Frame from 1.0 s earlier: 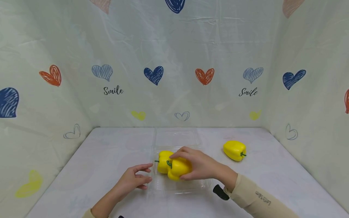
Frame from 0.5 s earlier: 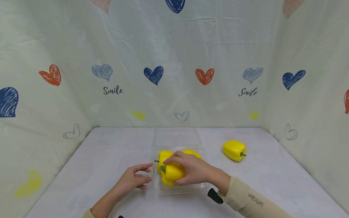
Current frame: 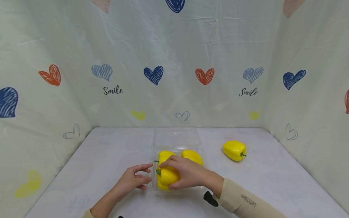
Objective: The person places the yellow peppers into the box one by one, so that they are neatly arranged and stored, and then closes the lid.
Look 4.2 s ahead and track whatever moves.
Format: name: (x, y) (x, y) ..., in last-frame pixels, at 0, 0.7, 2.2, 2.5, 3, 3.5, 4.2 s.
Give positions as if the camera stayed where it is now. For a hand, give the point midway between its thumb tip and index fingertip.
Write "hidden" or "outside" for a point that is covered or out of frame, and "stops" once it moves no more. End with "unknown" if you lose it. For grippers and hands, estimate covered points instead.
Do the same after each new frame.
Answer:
right hand: (161, 180) (160, 182) (178, 172) (183, 169) (193, 165) (204, 160) (219, 156)

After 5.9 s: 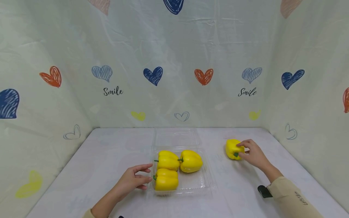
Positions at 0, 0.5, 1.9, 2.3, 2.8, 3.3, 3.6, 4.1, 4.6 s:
yellow bell pepper: (234, 150) (235, 150) (236, 153) (234, 153) (226, 154) (219, 157) (214, 160) (205, 165) (197, 171)
right hand: (238, 152) (239, 152) (237, 153) (234, 154) (226, 156) (219, 159) (213, 163) (204, 169) (196, 174)

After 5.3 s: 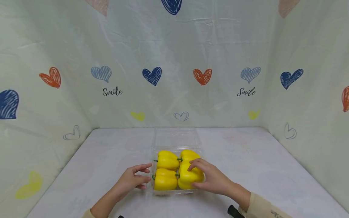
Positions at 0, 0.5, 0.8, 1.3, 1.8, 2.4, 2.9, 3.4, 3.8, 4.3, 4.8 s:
left hand: (149, 173) (150, 173) (149, 173) (149, 173) (149, 173) (149, 173) (147, 167) (147, 156) (148, 149) (150, 148) (152, 145)
right hand: (189, 180) (189, 182) (189, 183) (189, 182) (195, 172) (200, 160) (202, 154) (202, 150) (200, 147) (199, 147) (198, 142)

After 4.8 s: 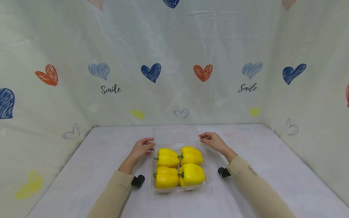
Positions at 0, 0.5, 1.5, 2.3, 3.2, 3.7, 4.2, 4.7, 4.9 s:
left hand: (152, 143) (151, 141) (149, 137) (145, 141) (147, 158) (149, 161) (148, 169) stops
right hand: (199, 140) (199, 138) (202, 132) (209, 137) (209, 156) (208, 160) (209, 167) stops

